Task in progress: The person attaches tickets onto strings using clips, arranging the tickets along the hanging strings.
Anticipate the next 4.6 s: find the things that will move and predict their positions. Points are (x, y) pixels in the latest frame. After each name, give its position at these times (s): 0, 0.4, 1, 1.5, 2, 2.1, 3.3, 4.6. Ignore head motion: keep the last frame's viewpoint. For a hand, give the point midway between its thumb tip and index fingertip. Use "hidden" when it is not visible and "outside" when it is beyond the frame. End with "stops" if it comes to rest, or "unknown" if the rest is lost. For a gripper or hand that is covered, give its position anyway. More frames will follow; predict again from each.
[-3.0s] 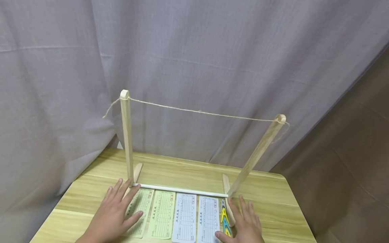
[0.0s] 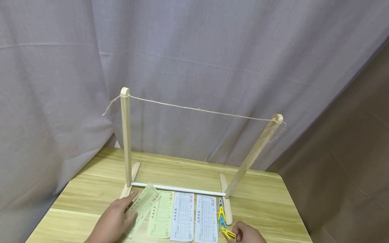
green paper ticket: (142, 207) (141, 206) (141, 205) (142, 202) (144, 196) (144, 195) (143, 183) (143, 164)
yellow plastic clip: hidden (226, 225) (216, 218) (211, 213) (207, 202) (207, 201) (204, 178) (193, 156)
left hand: (145, 201) (145, 202) (145, 200) (145, 200) (147, 195) (147, 194) (146, 181) (147, 161)

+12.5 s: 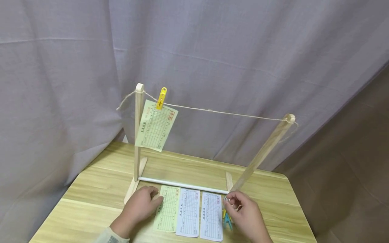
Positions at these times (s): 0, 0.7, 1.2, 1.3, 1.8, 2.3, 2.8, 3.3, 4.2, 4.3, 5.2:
blue plastic clip: (227, 221) (227, 221) (227, 220) (227, 219) (228, 220) (228, 220) (229, 221) (230, 219) (223, 207) (225, 205) (230, 193)
left hand: (167, 193) (170, 195) (169, 198) (170, 198) (171, 199) (170, 199) (168, 197) (168, 200) (171, 202) (171, 203) (175, 195)
right hand: (231, 199) (233, 220) (232, 226) (232, 226) (234, 229) (235, 229) (238, 230) (241, 224) (235, 208) (236, 208) (239, 191)

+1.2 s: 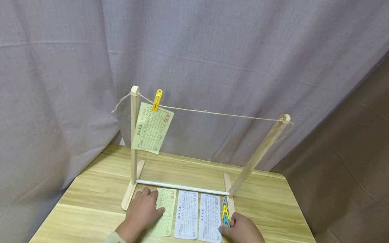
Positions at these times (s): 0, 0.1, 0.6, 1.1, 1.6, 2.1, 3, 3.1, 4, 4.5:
green paper ticket: (165, 212) (165, 212) (165, 212) (163, 212) (163, 212) (163, 212) (163, 213) (164, 213) (166, 204) (170, 198)
blue plastic clip: (226, 221) (226, 220) (226, 221) (226, 221) (228, 222) (228, 220) (221, 208) (223, 206) (228, 194) (229, 182)
left hand: (167, 200) (168, 200) (169, 201) (168, 202) (166, 199) (166, 202) (169, 205) (169, 205) (173, 197) (173, 192)
right hand: (231, 227) (231, 227) (232, 230) (233, 230) (237, 231) (239, 224) (233, 209) (234, 209) (237, 192) (238, 179)

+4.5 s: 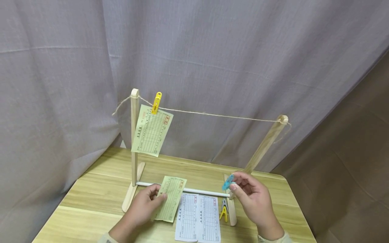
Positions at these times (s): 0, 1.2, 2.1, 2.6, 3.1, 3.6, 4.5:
green paper ticket: (170, 199) (176, 173) (185, 162) (189, 155) (193, 151) (194, 146) (191, 142)
blue plastic clip: (229, 182) (222, 158) (218, 138) (211, 125) (206, 113) (203, 102) (192, 108)
left hand: (174, 193) (179, 169) (187, 156) (191, 150) (195, 146) (194, 142) (191, 136)
right hand: (238, 180) (232, 157) (229, 137) (223, 125) (216, 111) (211, 99) (200, 103)

